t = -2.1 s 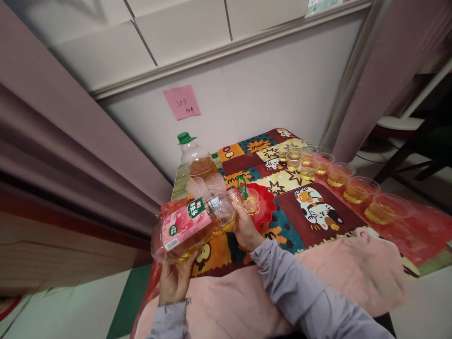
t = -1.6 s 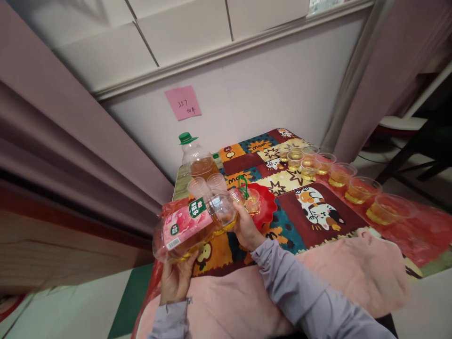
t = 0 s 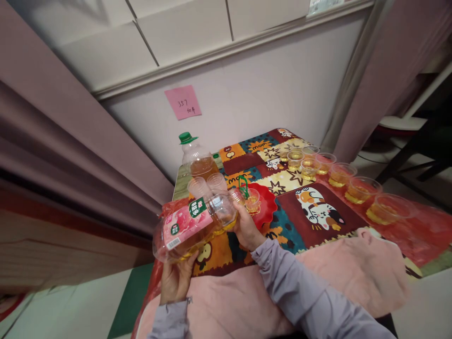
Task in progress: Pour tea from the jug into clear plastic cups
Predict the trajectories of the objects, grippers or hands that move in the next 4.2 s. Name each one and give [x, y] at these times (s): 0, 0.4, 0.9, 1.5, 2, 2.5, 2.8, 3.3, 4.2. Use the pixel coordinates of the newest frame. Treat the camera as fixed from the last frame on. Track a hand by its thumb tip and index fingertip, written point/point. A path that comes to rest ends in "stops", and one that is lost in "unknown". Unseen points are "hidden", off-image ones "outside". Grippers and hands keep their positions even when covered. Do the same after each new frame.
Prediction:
left hand: [167, 251]/[168, 232] [167, 252]/[168, 232] [167, 252]/[169, 232] [167, 252]/[167, 235] [171, 251]/[170, 235] [171, 244]/[179, 229] [166, 247]/[155, 224] [200, 245]/[178, 206] [194, 235]/[173, 207]
right hand: [231, 200]/[220, 202] [231, 200]/[220, 202] [230, 200]/[220, 202] [231, 200]/[220, 202] [230, 201]/[224, 198] [223, 206]/[223, 199] [209, 215]/[215, 203] [217, 220]/[220, 195] [246, 202]/[248, 185]

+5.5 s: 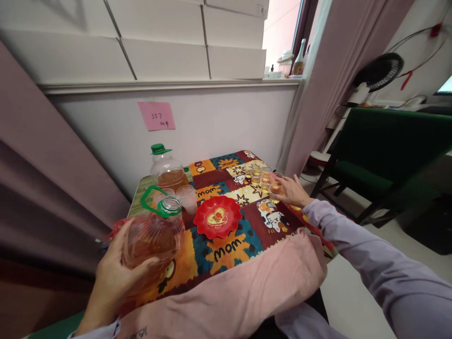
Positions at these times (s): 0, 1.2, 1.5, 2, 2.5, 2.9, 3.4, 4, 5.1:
clear tea jug with pink label and green handle: [153, 235] [160, 243] [163, 241] [162, 241] [158, 240] [157, 238] [163, 236] [164, 235] [166, 242]
clear plastic cup: hidden hidden hidden [182, 196] [220, 208] [221, 212] [220, 214] [215, 217] [220, 217]
left hand: [156, 250]/[133, 219] [164, 268]/[136, 228] [168, 269]/[141, 228] [168, 267]/[139, 227] [163, 261]/[139, 224] [159, 259]/[134, 223] [166, 255]/[141, 221] [167, 253]/[143, 220] [127, 268]/[137, 259]
right hand: [272, 194]/[273, 180] [171, 202]/[165, 200] [172, 204]/[171, 205] [171, 200]/[171, 203] [221, 208]/[220, 212] [225, 216]/[220, 216] [224, 214]/[220, 215] [211, 222]/[209, 213] [181, 256]/[190, 212]

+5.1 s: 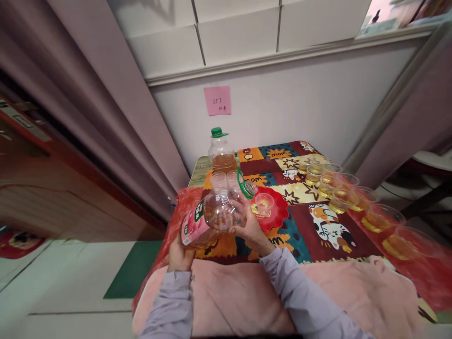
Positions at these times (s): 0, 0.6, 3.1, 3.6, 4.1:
right hand: [227, 231]/[237, 193] [228, 225]/[238, 192] [241, 209]/[238, 197] stops

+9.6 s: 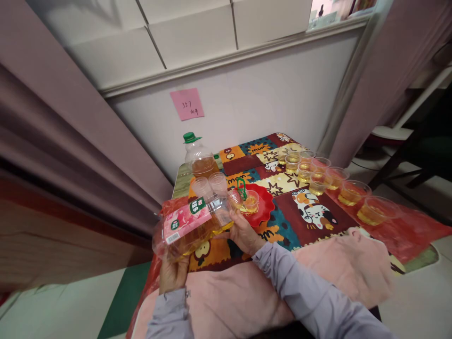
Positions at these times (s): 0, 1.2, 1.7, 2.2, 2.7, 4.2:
clear plastic cup: [251, 202] [251, 202] [251, 202] [251, 202] [248, 199] [332, 189]
left hand: [167, 238]/[172, 230] [159, 239]/[163, 232] [205, 239]/[184, 205] [199, 236]/[178, 206] [199, 233]/[178, 205] [196, 230]/[176, 203]
right hand: [227, 211]/[224, 199] [219, 221]/[228, 195] [196, 239]/[205, 203] [248, 202]/[249, 185] [245, 203]/[243, 184] [329, 195]/[326, 175]

